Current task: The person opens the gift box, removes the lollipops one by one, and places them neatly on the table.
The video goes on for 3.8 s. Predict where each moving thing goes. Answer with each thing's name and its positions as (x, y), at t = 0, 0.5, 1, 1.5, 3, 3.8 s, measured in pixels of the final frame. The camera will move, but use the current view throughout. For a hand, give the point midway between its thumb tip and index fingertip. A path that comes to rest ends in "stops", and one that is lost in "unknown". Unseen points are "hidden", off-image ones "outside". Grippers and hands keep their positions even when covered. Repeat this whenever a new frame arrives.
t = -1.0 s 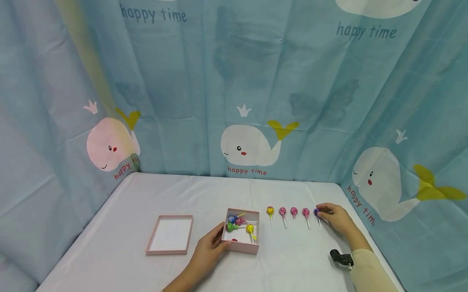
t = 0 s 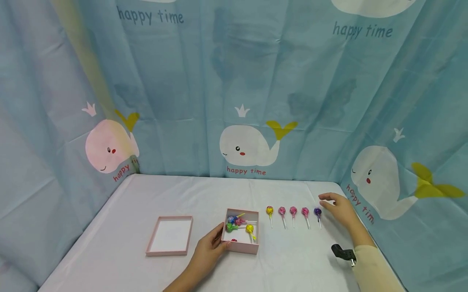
right hand: (317, 200) (300, 190) (270, 193) (242, 212) (224, 243) (226, 244)

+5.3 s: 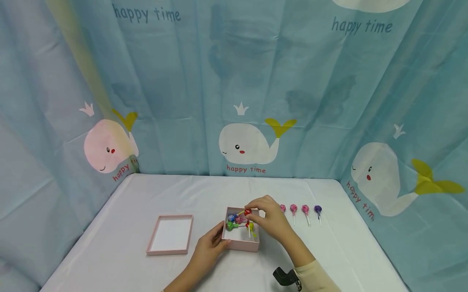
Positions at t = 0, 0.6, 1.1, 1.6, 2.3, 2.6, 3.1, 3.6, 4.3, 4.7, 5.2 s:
red lollipop: (248, 215) (266, 221) (272, 223) (274, 228) (274, 232) stops
right hand: (241, 214) (259, 220) (266, 222) (269, 228) (269, 233) (268, 232) (268, 229) (264, 225) (251, 214) (238, 212) (230, 216)

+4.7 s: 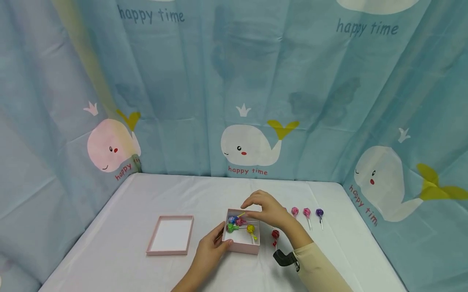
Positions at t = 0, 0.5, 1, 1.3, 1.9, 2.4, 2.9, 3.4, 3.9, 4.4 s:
green lollipop: (232, 228) (232, 228) (232, 228) (232, 228) (232, 229) (232, 228) (233, 221) (240, 214) (256, 209) (272, 212)
right hand: (239, 213) (231, 217) (226, 225) (225, 227) (225, 232) (225, 231) (225, 225) (233, 216) (249, 210) (266, 213)

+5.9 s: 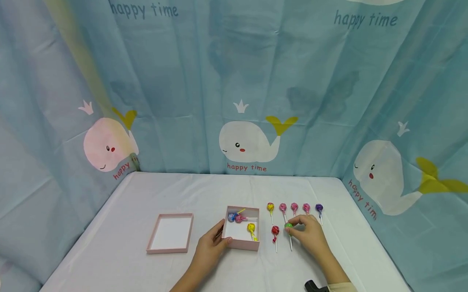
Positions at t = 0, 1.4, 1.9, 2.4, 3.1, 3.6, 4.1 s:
right hand: (283, 229) (284, 227) (276, 219) (259, 215) (242, 223) (243, 229) (244, 231)

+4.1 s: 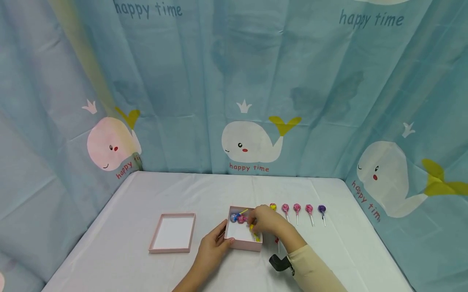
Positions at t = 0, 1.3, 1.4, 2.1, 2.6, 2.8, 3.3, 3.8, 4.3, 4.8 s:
yellow lollipop: (253, 230) (254, 215) (256, 214) (280, 214) (296, 224) (299, 226) (304, 230) (302, 234) stops
right hand: (247, 232) (247, 213) (249, 212) (273, 213) (291, 222) (295, 223) (298, 228) (297, 233) stops

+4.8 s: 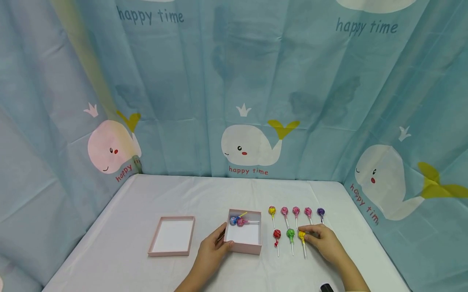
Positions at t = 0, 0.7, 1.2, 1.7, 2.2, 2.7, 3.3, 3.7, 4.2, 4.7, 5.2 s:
right hand: (298, 235) (297, 234) (294, 236) (300, 235) (301, 231) (288, 217) (250, 206) (234, 211) (228, 220) (228, 225) (226, 225)

